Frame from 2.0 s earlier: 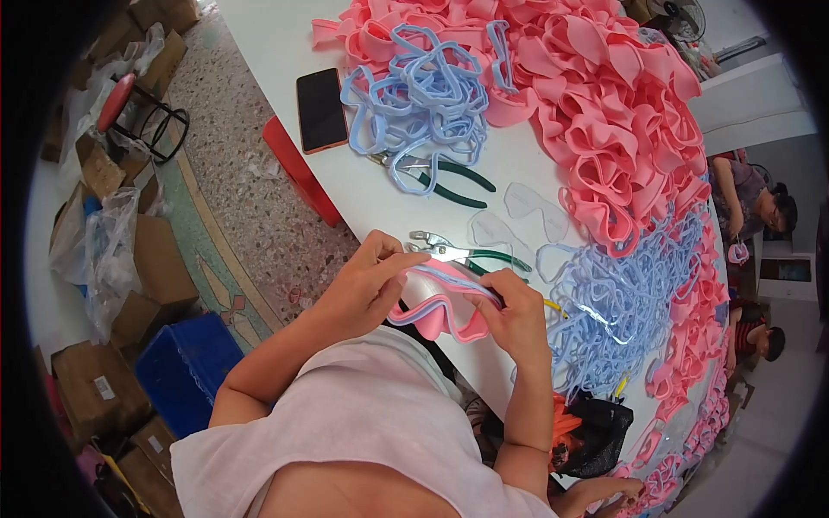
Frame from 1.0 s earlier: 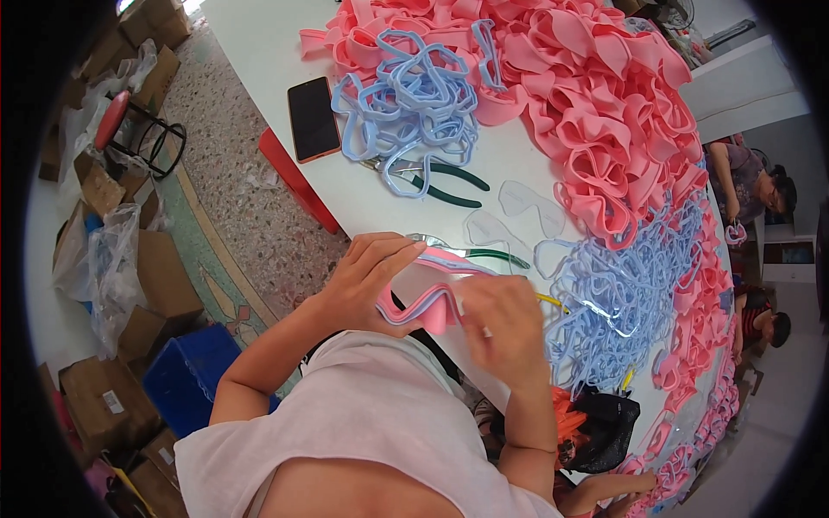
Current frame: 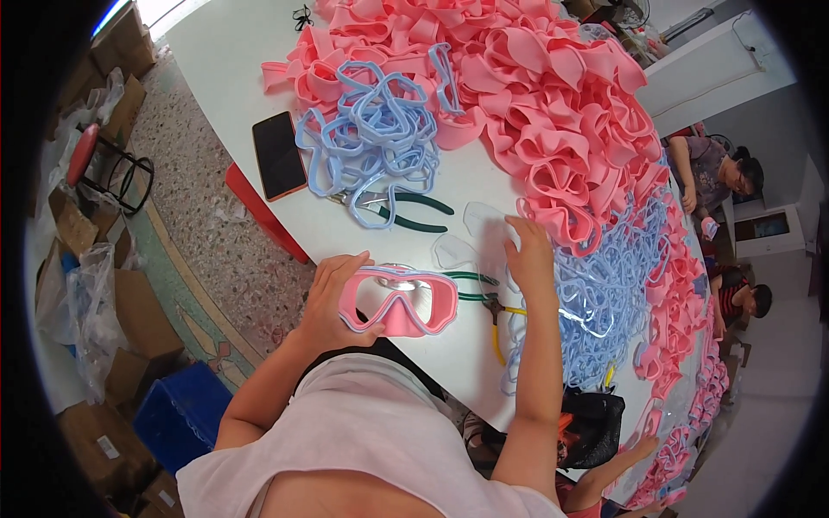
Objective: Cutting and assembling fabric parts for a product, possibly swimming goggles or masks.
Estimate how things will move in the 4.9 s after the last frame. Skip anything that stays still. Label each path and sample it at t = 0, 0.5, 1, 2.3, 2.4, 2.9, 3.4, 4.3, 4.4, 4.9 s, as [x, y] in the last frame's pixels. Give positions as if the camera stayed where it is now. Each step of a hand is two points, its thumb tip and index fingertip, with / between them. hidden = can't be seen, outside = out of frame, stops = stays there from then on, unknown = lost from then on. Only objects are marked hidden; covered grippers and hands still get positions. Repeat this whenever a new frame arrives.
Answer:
pink goggle mask with blue frame: [398, 300] [380, 295] [379, 297] [411, 290] [403, 289] [407, 292] [406, 295] [408, 311] [410, 322] [411, 286]
clear goggle lens: [490, 229] [489, 229] [487, 240] [412, 239] [391, 265] [376, 296] [374, 299] [379, 312] [388, 320] [391, 285]
left hand: [382, 321]/[366, 255] [365, 315]/[345, 248] [362, 317]/[343, 254] [402, 316]/[384, 249] [403, 313]/[381, 248] [406, 318]/[379, 270] [408, 322]/[378, 276] [403, 337]/[381, 312] [401, 344]/[384, 317] [398, 302]/[406, 268]
right hand: [510, 240]/[510, 221] [509, 230]/[514, 216] [511, 240]/[514, 224] [451, 263]/[454, 234] [444, 281]/[442, 253] [435, 315]/[415, 283] [437, 313]/[413, 283] [421, 310]/[427, 267] [423, 321]/[422, 283] [430, 285]/[434, 266]

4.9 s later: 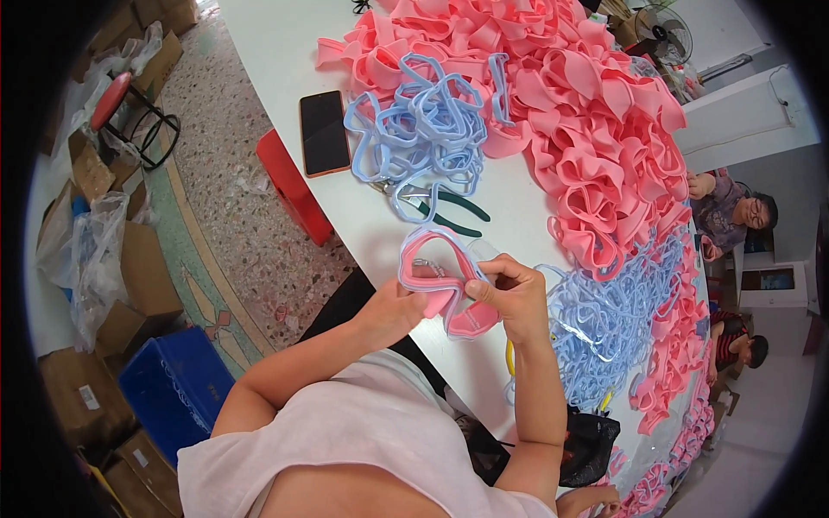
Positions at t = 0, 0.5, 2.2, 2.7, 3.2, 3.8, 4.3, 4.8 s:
pink goggle mask with blue frame: [444, 282] [438, 286] [445, 288] [441, 291] [427, 288] [407, 269] [400, 267] [400, 273]
clear goggle lens: [444, 277] [439, 280] [444, 279] [440, 281] [429, 279] [410, 258] [404, 254] [404, 262]
left hand: [431, 296]/[441, 264] [444, 294]/[444, 279] [397, 324]/[429, 271] [408, 316]/[426, 286] [398, 316]/[410, 278] [383, 300]/[377, 256] [377, 291]/[371, 249] [377, 296]/[372, 255]
right hand: [464, 285]/[469, 267] [458, 290]/[466, 275] [491, 307]/[497, 281] [485, 308]/[490, 280] [468, 338]/[474, 326] [577, 292]/[587, 279] [547, 265]/[555, 265] [549, 278]/[565, 279]

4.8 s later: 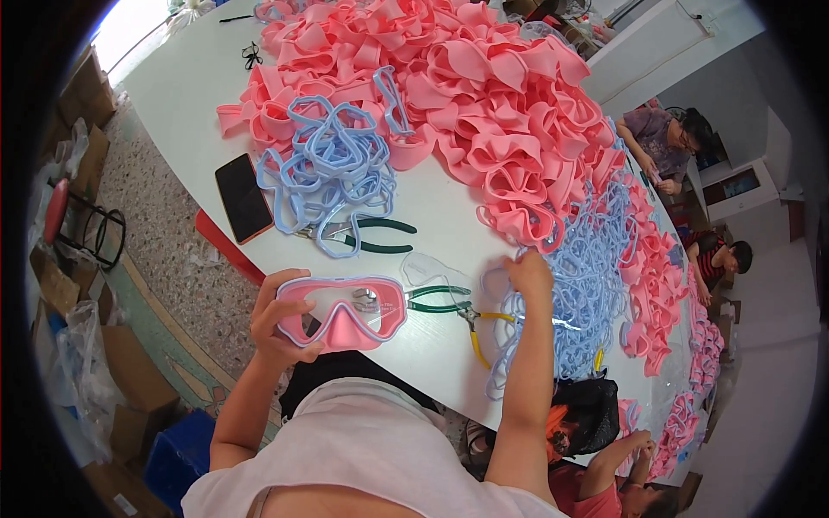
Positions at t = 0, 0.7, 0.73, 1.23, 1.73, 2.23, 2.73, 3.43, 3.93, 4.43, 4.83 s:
pink goggle mask with blue frame: [341, 312] [355, 313] [360, 313] [392, 329] [388, 345] [387, 359] [393, 327] [366, 343] [341, 332] [312, 334] [314, 324]
clear goggle lens: [341, 300] [355, 303] [360, 301] [391, 322] [386, 347] hidden hidden hidden hidden hidden hidden
thin blue retaining rim: [500, 285] [574, 300] [566, 298] [392, 334] [387, 356] [388, 375] [395, 339] [368, 351] [346, 346] [320, 345] [319, 334]
green-handled slip-joint pliers: [407, 299] [407, 299] [407, 299] [407, 299] [407, 299] [407, 299] [407, 299] [407, 299] [405, 297] [413, 289] [419, 284]
left hand: [327, 339]/[310, 303] [340, 335]/[320, 296] [345, 335]/[326, 294] [382, 365]/[359, 320] [381, 373]/[367, 364] [382, 377]/[379, 391] [390, 353]/[386, 321] [356, 355]/[353, 336] [319, 346]/[315, 330] [296, 345]/[290, 327] [301, 338]/[296, 318]
right hand: [499, 266]/[516, 262] [588, 274]/[590, 271] [583, 272]/[583, 270] [447, 305]/[446, 294] [426, 337]/[424, 322] [418, 364]/[413, 336] [414, 346]/[413, 322] [385, 355]/[382, 334] [430, 319]/[427, 291] [454, 307]/[451, 288] [460, 303]/[434, 278]

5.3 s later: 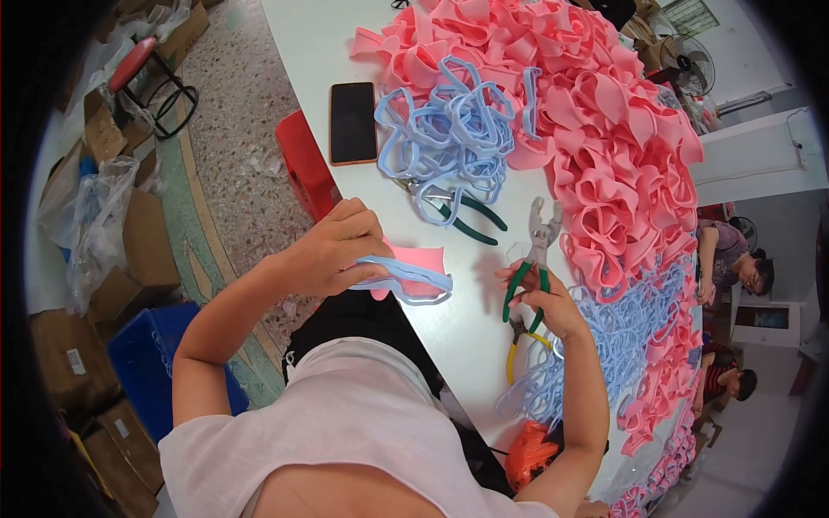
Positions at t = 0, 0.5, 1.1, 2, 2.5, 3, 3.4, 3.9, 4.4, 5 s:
pink goggle mask with blue frame: [403, 273] [409, 275] [403, 274] [417, 265] [415, 235] [410, 231] [404, 243] [386, 227] [406, 221] [401, 222]
clear goggle lens: hidden hidden hidden [420, 261] [415, 232] [408, 234] [396, 228] [382, 221] [403, 218] [386, 221]
thin blue retaining rim: [404, 284] [409, 285] [404, 285] [413, 268] [412, 236] [406, 237] [405, 246] [379, 225] [400, 222] [382, 225]
green-handled slip-joint pliers: [536, 254] [488, 286] [486, 283] [510, 247] [505, 271] [500, 256] [506, 253] [503, 231] [483, 257] [470, 292]
left hand: [380, 278]/[388, 256] [395, 284]/[400, 265] [389, 285]/[394, 265] [406, 260]/[409, 243] [394, 228]/[387, 216] [394, 233]/[388, 220] [414, 229]/[417, 195] [374, 189]/[375, 167] [387, 209]/[375, 177] [359, 176]/[379, 162]
right hand: [524, 298]/[510, 267] [529, 309]/[517, 265] [529, 283]/[523, 262] [558, 258]/[548, 230] [541, 306]/[530, 268] [542, 290]/[539, 268] [554, 281]/[547, 263] [541, 273]/[531, 240] [519, 306]/[512, 265] [485, 316]/[497, 302]

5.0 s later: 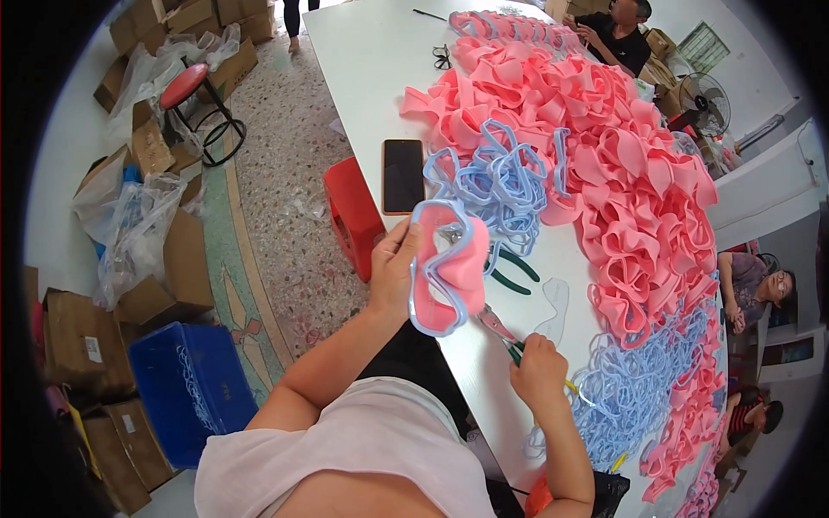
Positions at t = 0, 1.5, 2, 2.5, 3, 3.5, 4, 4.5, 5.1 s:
pink goggle mask with blue frame: [446, 267] [474, 282] [474, 277] [468, 276] [467, 273] [505, 292] [532, 297] [532, 296] [527, 303]
clear goggle lens: [433, 265] [467, 274] [466, 272] [460, 271] [460, 267] [502, 287] [528, 316] [532, 316] [527, 311]
thin blue retaining rim: [429, 268] [463, 282] [463, 278] [457, 276] [456, 272] [501, 293] [529, 324] [531, 325] [525, 319]
green-handled slip-joint pliers: [503, 335] [547, 358] [547, 358] [547, 358] [547, 358] [547, 358] hidden hidden hidden
left hand: [412, 223]/[428, 213] [443, 254]/[454, 237] [435, 254]/[452, 249] [431, 252]/[447, 241] [430, 253]/[448, 243] [487, 303]/[491, 245] [500, 325]/[525, 278] [501, 324]/[525, 284] [499, 329]/[514, 282]
right hand: [515, 359]/[527, 346] [456, 312]/[487, 305] [456, 307]/[483, 307] [453, 306]/[478, 303] [454, 305]/[478, 301] [490, 316]/[509, 311] [502, 331]/[527, 306] [504, 332]/[523, 311] [503, 330]/[519, 317]

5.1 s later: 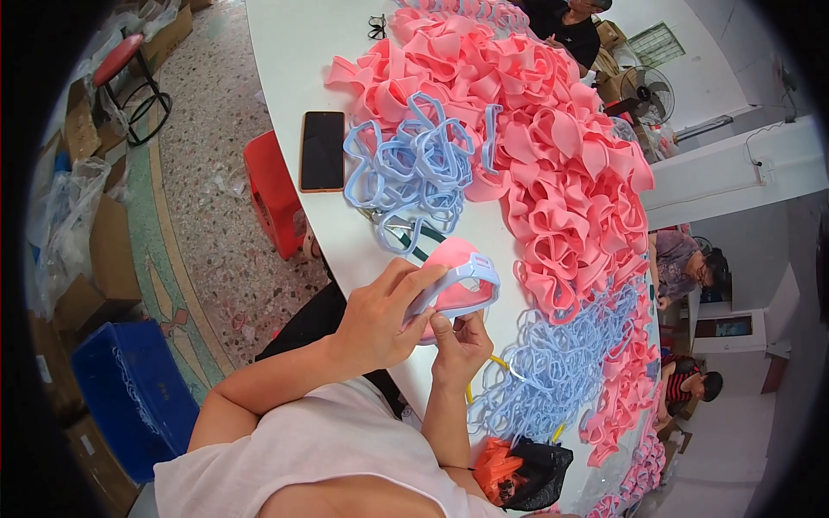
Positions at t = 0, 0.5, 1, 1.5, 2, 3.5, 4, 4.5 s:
pink goggle mask with blue frame: [453, 285] [446, 287] [448, 285] [438, 272] [411, 256] [379, 215] [388, 222] [381, 214]
clear goggle lens: [453, 294] [445, 286] [447, 287] [438, 264] [401, 254] [368, 213] [376, 219] [368, 210]
thin blue retaining rim: [452, 302] [444, 293] [446, 296] [436, 273] [399, 255] [366, 216] [375, 223] [366, 215]
green-handled slip-joint pliers: hidden hidden hidden hidden [425, 310] [455, 304] stops
left hand: [425, 313]/[439, 265] [419, 301]/[431, 258] [421, 301]/[431, 259] [412, 283]/[430, 231] [392, 252]/[386, 206] [362, 221]/[337, 175] [370, 230]/[350, 177] [362, 229]/[332, 175]
right hand: [429, 312]/[445, 298] [424, 303]/[446, 285] [427, 309]/[448, 291] [425, 286]/[439, 279] [444, 346]/[460, 323] [491, 344]/[481, 305] [492, 339]/[482, 308] [493, 344]/[488, 311]

